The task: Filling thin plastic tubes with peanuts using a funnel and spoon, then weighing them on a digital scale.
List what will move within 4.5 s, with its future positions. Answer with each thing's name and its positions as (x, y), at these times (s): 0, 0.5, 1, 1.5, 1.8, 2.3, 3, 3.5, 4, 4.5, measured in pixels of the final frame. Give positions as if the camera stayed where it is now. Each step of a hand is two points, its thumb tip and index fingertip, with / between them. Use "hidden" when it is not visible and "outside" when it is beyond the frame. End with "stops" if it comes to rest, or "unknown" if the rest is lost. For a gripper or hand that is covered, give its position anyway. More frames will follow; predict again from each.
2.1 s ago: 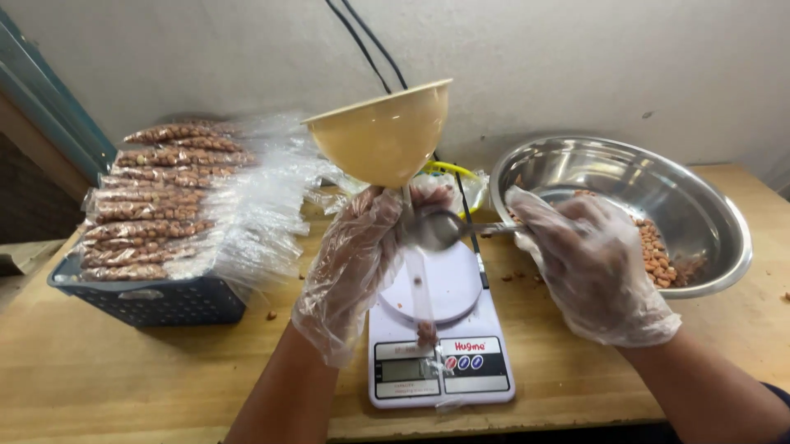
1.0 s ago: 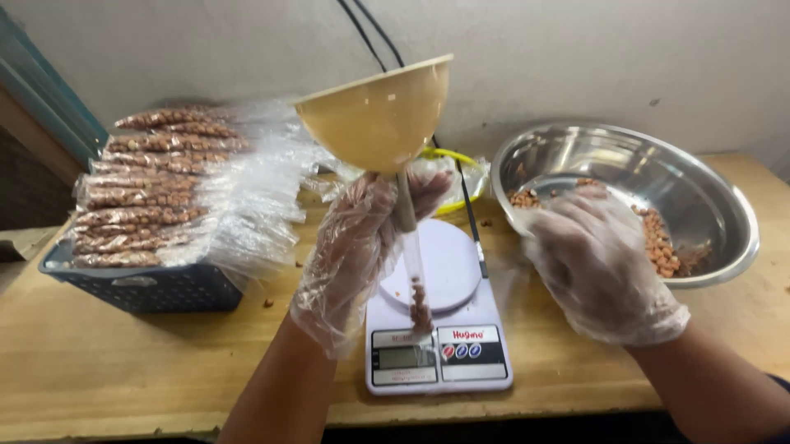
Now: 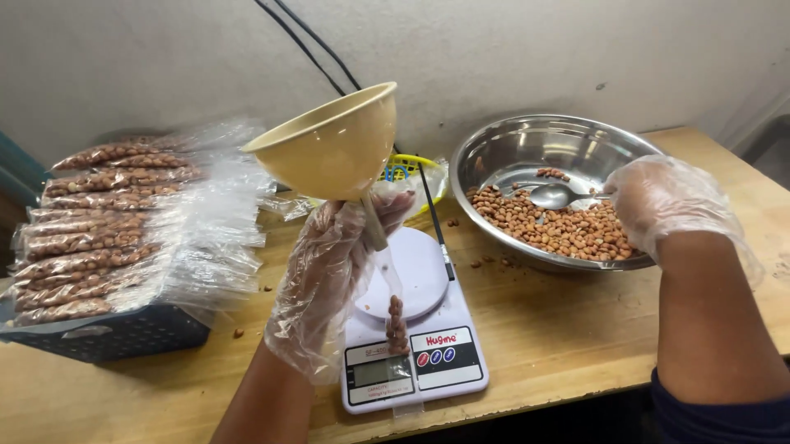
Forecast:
beige plastic funnel: (331, 150) (376, 164) (427, 197) (362, 149) (291, 129) (278, 132) (272, 128) (264, 129) (260, 134) (274, 129)
metal spoon: (573, 196) (559, 199) (509, 181) (508, 132) (386, 226) (393, 217) (381, 235) (384, 243) (392, 239) (562, 178)
thin clear plastic tube: (395, 314) (398, 325) (409, 339) (395, 326) (370, 315) (362, 310) (357, 305) (349, 306) (346, 306) (381, 325)
left hand: (359, 207)/(389, 199) (372, 210)/(380, 198) (390, 236)/(397, 245) (376, 209)/(372, 240) (312, 193)/(347, 175) (306, 191)/(329, 177) (292, 194)/(319, 170) (294, 198)/(314, 164) (298, 198)/(318, 168) (323, 218)/(345, 197)
right hand: (634, 203)/(600, 195) (598, 187)/(585, 196) (561, 181)/(542, 176) (548, 174)/(534, 154) (461, 248)/(444, 219) (460, 236)/(440, 214) (453, 252)/(447, 255) (445, 255)/(439, 256) (449, 240)/(437, 225) (639, 194)/(592, 170)

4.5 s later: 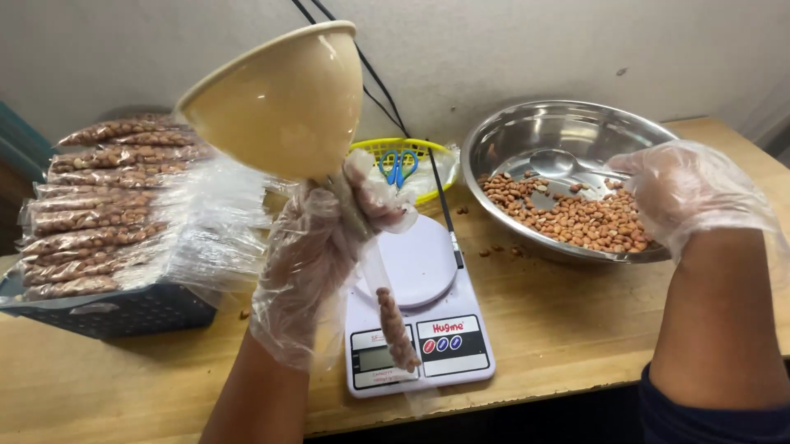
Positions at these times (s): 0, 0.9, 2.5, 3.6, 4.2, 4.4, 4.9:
beige plastic funnel: (281, 109) (394, 159) (228, 97) (307, 45) (473, 165) (520, 133) (590, 102)
metal spoon: (578, 168) (551, 170) (458, 192) (525, 118) (635, 168) (683, 148) hidden
thin clear plastic tube: (389, 314) (385, 309) (352, 281) hidden (358, 253) (352, 247) (378, 264)
left hand: (331, 204)/(354, 182) (381, 202)/(382, 196) (276, 172)/(330, 152) (353, 132)/(349, 105) (457, 208)/(460, 228) (461, 202)/(462, 233) (405, 206)/(473, 203)
right hand: (658, 186)/(609, 160) (609, 173)/(588, 176) (476, 218)/(466, 221) (516, 192)/(507, 203) (581, 186)/(563, 182) (639, 161)/(612, 153) (697, 160)/(635, 137)

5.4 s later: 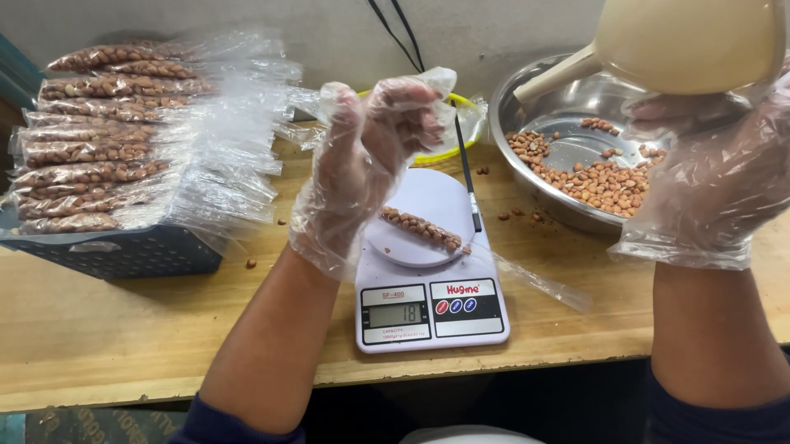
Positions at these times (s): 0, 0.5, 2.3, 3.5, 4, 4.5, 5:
beige plastic funnel: (681, 43) (677, 51) (636, 52) (668, 35) (690, 53) (700, 47) (689, 51)
left hand: (346, 105)/(424, 105) (466, 227)/(473, 200) (84, 41)/outside (163, 98)/(115, 23) (351, 66)/(336, 46) (334, 108)/(332, 107) (341, 63)/(349, 68)
right hand: (774, 103)/(659, 112) (702, 125)/(644, 112) (677, 115)/(630, 136) (768, 86)/(772, 98) outside/(780, 73) outside/(775, 63) outside/(776, 59)

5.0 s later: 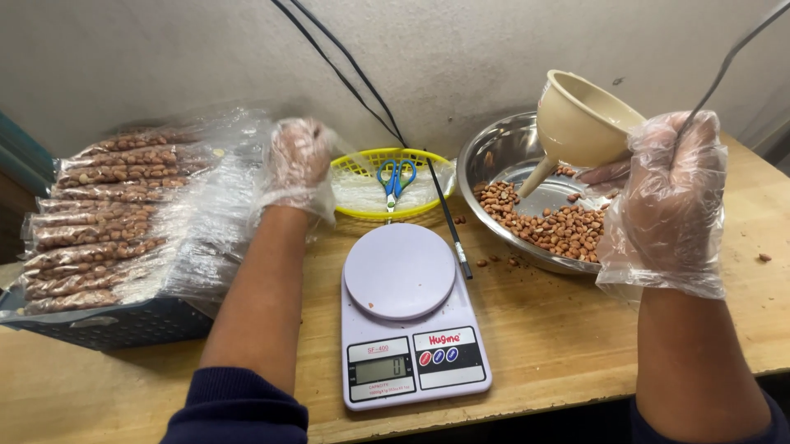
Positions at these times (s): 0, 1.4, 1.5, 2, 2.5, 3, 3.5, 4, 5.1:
beige plastic funnel: (583, 123) (553, 131) (558, 126) (558, 115) (562, 114) (551, 122) (539, 129) (535, 136) (486, 175)
metal spoon: (728, 62) (728, 82) (736, 96) (738, 124) (745, 127) (734, 121) (726, 110) (725, 115) (660, 114)
thin clear plastic tube: hidden (351, 332) (351, 332) (373, 326) (369, 333) (367, 348) (356, 348) (356, 347) (381, 377)
left hand: (317, 134)/(324, 137) (419, 240)/(412, 181) (415, 240)/(419, 203) (429, 233)/(426, 219) (425, 229)/(425, 233) (432, 236)/(438, 234) (436, 248)/(438, 240) (434, 242)/(434, 232) (448, 250)/(453, 252)
right hand: (678, 116)/(648, 128) (649, 130)/(634, 145) (662, 131)/(644, 142) (668, 143)/(645, 157) (679, 145)/(651, 156) (642, 159)/(638, 169) (649, 147)/(624, 160) (652, 150)/(617, 168) (582, 179)/(563, 186)

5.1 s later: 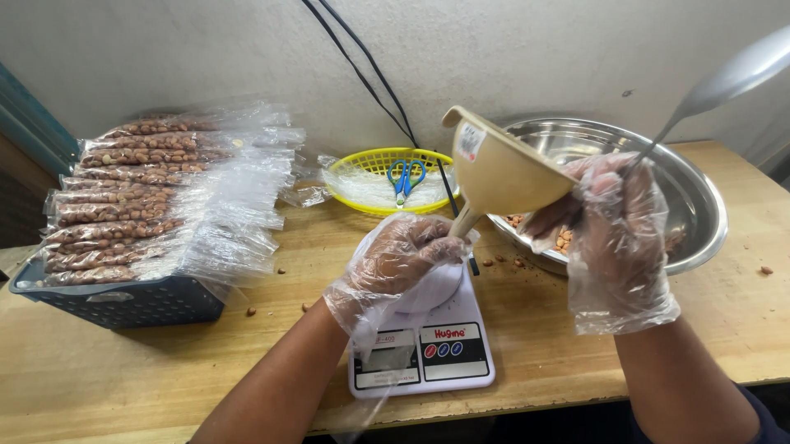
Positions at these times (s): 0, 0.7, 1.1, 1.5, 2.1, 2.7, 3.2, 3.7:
beige plastic funnel: (506, 170) (446, 157) (451, 159) (447, 157) (465, 184) (539, 145) (517, 101) (451, 95)
metal spoon: (681, 113) (596, 172) (576, 186) (551, 191) (529, 162) (585, 97) (643, 109) (603, 107)
thin clear plastic tube: (393, 364) (424, 353) (426, 350) (408, 357) (391, 354) (534, 339) (533, 295) (477, 269)
left hand: (464, 243)/(467, 247) (450, 224)/(453, 194) (452, 223)/(453, 198) (440, 211)/(440, 205) (434, 222)/(430, 227) (551, 198)/(542, 190) (536, 171)/(542, 150) (476, 165)/(477, 143)
right hand: (603, 174)/(582, 182) (683, 168)/(673, 167) (613, 200)/(605, 201) (586, 206)/(575, 208) (591, 167)/(574, 157) (628, 121)/(628, 135) (678, 151)/(668, 161) (653, 130)/(637, 146)

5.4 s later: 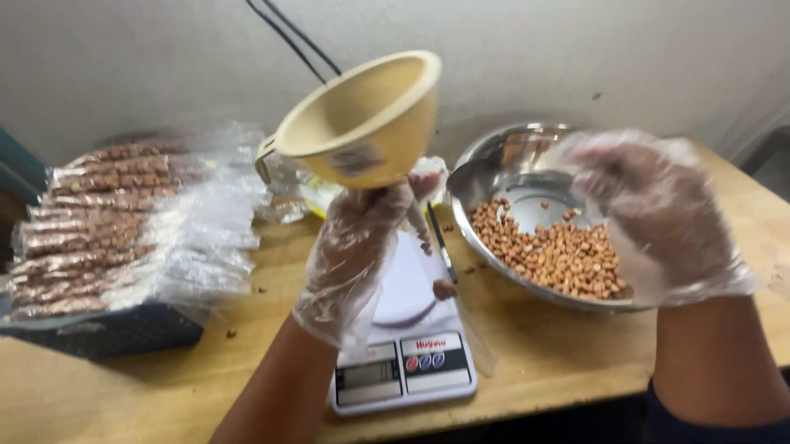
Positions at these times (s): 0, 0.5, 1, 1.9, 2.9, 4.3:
beige plastic funnel: (360, 126) (438, 146) (437, 151) (392, 143) (490, 205) (500, 61)
metal spoon: (512, 173) (569, 225) (539, 213) (598, 204) (604, 188) (560, 167)
thin clear plastic tube: (447, 294) (446, 312) (451, 308) (468, 315) (437, 330) (502, 282)
left hand: (404, 190)/(409, 161) (451, 211)/(441, 143) (455, 212)/(466, 195) (433, 223)/(462, 217) (454, 225)/(453, 185) (514, 148)/(534, 133)
right hand: (568, 179)/(559, 163) (628, 175)/(625, 161) (575, 166)/(567, 177) (629, 154)/(633, 161) (658, 141)/(660, 145) (690, 115)/(687, 123)

